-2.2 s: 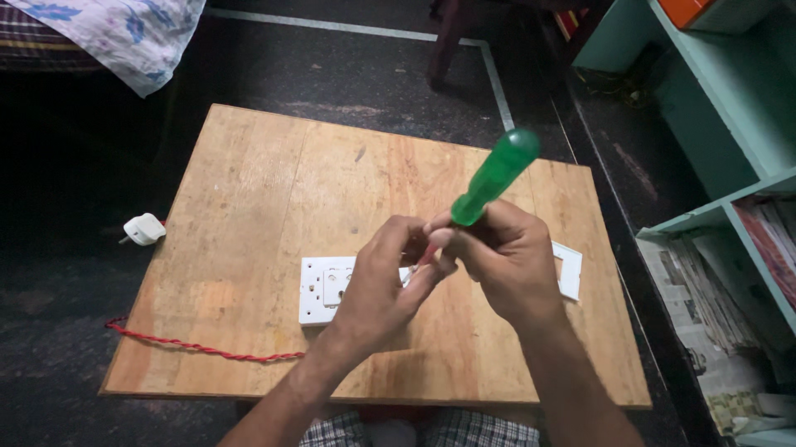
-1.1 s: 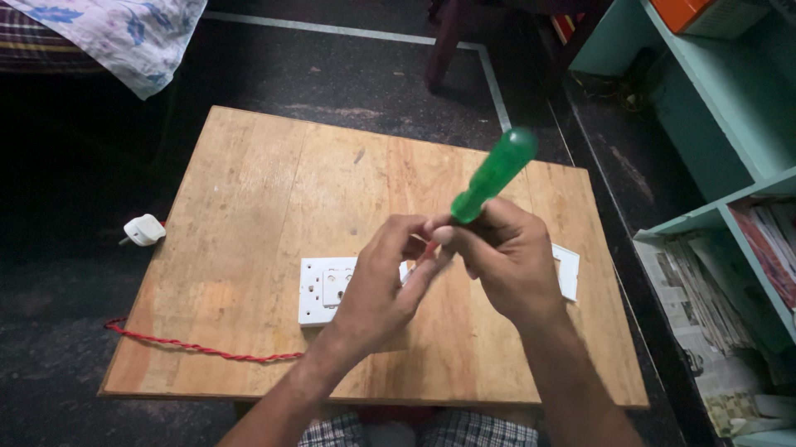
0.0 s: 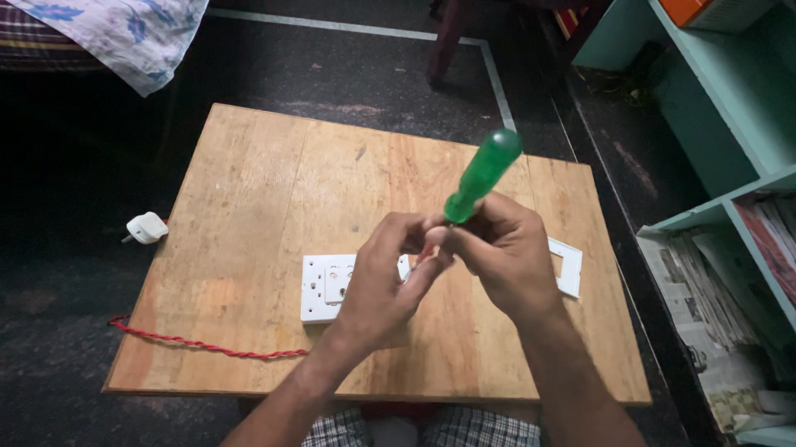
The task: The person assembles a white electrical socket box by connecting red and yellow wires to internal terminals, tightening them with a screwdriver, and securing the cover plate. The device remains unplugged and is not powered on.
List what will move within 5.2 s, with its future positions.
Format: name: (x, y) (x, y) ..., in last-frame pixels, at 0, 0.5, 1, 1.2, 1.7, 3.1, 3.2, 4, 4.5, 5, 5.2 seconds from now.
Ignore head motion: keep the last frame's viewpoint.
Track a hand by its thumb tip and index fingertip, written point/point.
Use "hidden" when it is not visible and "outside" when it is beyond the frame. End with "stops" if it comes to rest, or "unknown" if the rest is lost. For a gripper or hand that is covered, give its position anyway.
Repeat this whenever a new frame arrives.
green-handled screwdriver: (453, 219) (452, 212) (451, 209) (459, 221) (456, 224) (461, 223) (453, 209) (451, 227) (464, 213) (347, 222) (334, 226)
left hand: (440, 255)/(428, 220) (425, 251)/(438, 212) (424, 254)/(442, 211) (435, 255)/(433, 238) (436, 250)/(428, 241) (437, 248)/(426, 240) (428, 246)/(433, 232) (434, 251)/(425, 242) (332, 240)/(343, 228) (316, 279)/(322, 260) (314, 274)/(319, 257)
right hand: (436, 229)/(435, 216) (436, 227)/(432, 214) (437, 239)/(431, 210) (430, 240)/(445, 216) (430, 239)/(434, 225) (432, 235)/(441, 220) (436, 239)/(433, 214) (431, 238)/(429, 225) (449, 226)/(442, 215) (339, 234)/(326, 235) (327, 235)/(314, 236)

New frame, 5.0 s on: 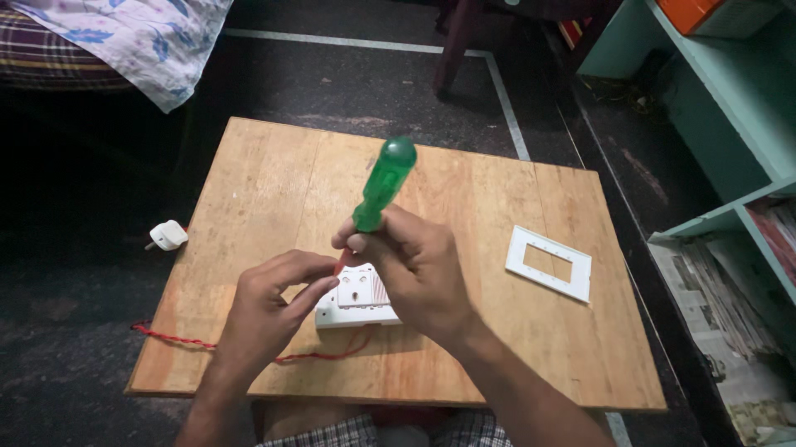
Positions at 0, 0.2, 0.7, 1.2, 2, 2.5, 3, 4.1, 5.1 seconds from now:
green-handled screwdriver: (362, 227) (351, 231) (347, 237) (348, 239) (448, 170) (453, 271) (453, 271) (453, 271) (450, 259)
white cover plate frame: (549, 263) (549, 263) (549, 263) (549, 263) (549, 263) (551, 267) (453, 217) (368, 291) (380, 273)
white electrical socket box: (362, 293) (362, 293) (362, 293) (362, 293) (371, 289) (372, 288) (372, 288) (367, 292) (376, 273)
left hand: (333, 282)/(339, 264) (331, 278)/(336, 262) (332, 277)/(336, 264) (332, 279)/(337, 267) (347, 321)/(325, 243) (353, 261)/(340, 213) (358, 238)/(351, 212) (328, 279)/(336, 251) (345, 275)/(341, 235)
right hand: (357, 238)/(344, 239) (345, 239)/(333, 240) (344, 247)/(333, 244) (342, 245)/(330, 246) (437, 189)/(431, 180) (496, 247)/(509, 217) (500, 237)/(502, 222) (404, 305)/(409, 253) (454, 269)/(447, 253)

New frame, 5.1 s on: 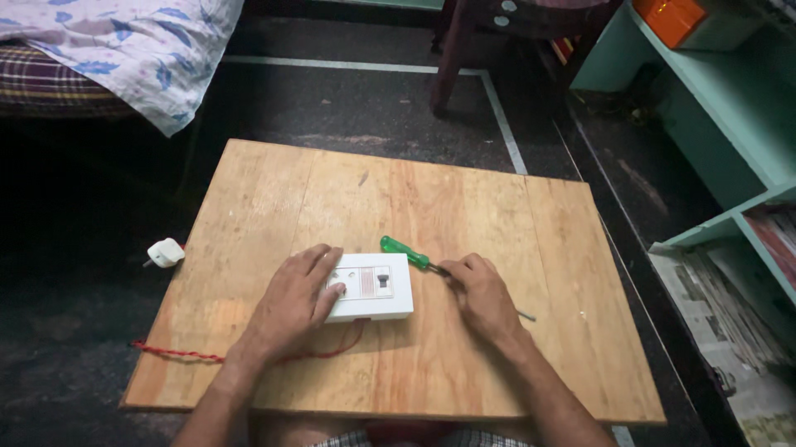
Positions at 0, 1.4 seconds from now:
left hand: (339, 289)/(335, 250) (339, 308)/(338, 238)
right hand: (449, 281)/(442, 265) (398, 306)/(387, 241)

